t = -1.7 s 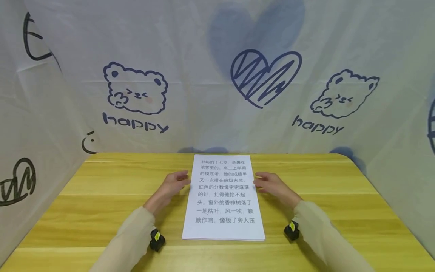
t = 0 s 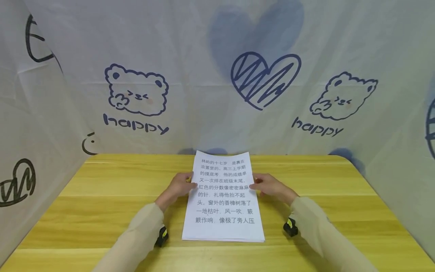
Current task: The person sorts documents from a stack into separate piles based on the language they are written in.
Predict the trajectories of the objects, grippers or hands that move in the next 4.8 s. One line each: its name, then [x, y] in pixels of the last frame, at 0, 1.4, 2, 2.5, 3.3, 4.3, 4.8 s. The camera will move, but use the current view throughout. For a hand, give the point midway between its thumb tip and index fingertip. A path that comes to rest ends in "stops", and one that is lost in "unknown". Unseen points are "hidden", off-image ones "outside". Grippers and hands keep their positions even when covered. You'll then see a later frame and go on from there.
white sheet with Chinese text: [223, 192] [216, 188] [193, 193] [172, 192] [147, 194] [137, 196] [135, 197]
left hand: [195, 176] [182, 173] [163, 177] [144, 176] [121, 181] [114, 182] unknown
right hand: [246, 178] [247, 170] [227, 174] [207, 171] [184, 174] [172, 181] [171, 183]

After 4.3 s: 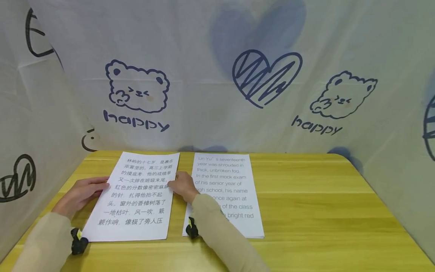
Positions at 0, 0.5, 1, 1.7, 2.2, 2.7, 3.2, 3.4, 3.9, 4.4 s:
right hand: [172, 178] [172, 180] [180, 164] [218, 169] [245, 171] [248, 178] [246, 179] stops

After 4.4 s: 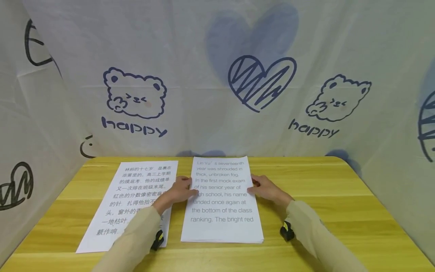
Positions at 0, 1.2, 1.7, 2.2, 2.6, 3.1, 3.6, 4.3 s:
white sheet with English text: [222, 196] [221, 191] [220, 184] [233, 186] [249, 190] [267, 190] [285, 195] [298, 194]
left hand: [194, 182] [190, 175] [187, 168] [198, 170] [213, 172] [230, 175] [247, 179] [260, 176]
right hand: [242, 180] [246, 173] [248, 167] [259, 168] [273, 171] [288, 172] [304, 179] [316, 178]

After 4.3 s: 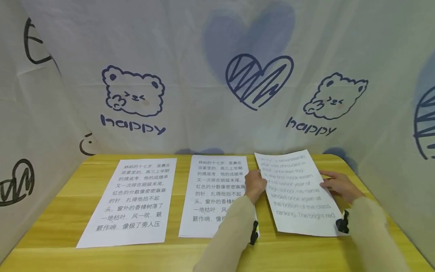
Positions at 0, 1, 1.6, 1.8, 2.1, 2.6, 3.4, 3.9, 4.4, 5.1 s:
left hand: [258, 174] [260, 176] [260, 170] [255, 170] [245, 167] [231, 170] [203, 177] [192, 175] [188, 178] [190, 180]
right hand: [313, 176] [317, 178] [321, 177] [314, 174] [297, 168] [268, 171] [250, 175] [247, 177] stops

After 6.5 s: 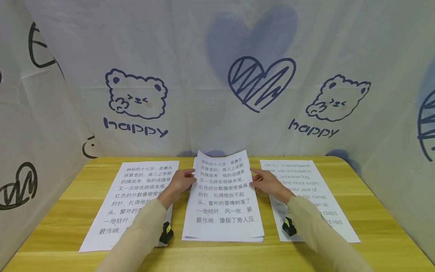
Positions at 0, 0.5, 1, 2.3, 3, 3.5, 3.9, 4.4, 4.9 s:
white sheet with Chinese text: [223, 193] [222, 193] [220, 189] [174, 195] [145, 196] [137, 201] stops
left hand: [195, 173] [193, 175] [188, 172] [144, 178] [118, 181] [110, 183] [113, 181] [111, 184] [116, 178]
right hand: [247, 174] [248, 173] [248, 171] [207, 175] [182, 178] [174, 181] [174, 184] [174, 182] [174, 181]

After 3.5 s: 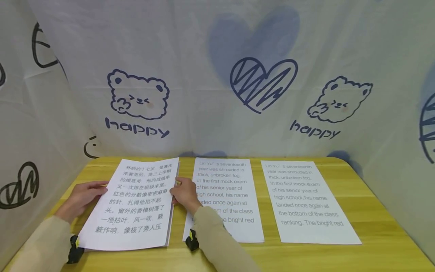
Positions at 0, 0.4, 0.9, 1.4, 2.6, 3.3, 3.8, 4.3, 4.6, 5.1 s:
left hand: [112, 183] [114, 181] [112, 183] [117, 178] [193, 176] [193, 179] [194, 177] [196, 177] [197, 176] [193, 173]
right hand: [176, 181] [175, 185] [176, 183] [176, 181] [240, 174] [251, 182] [246, 178] [246, 183] [245, 179] [244, 173]

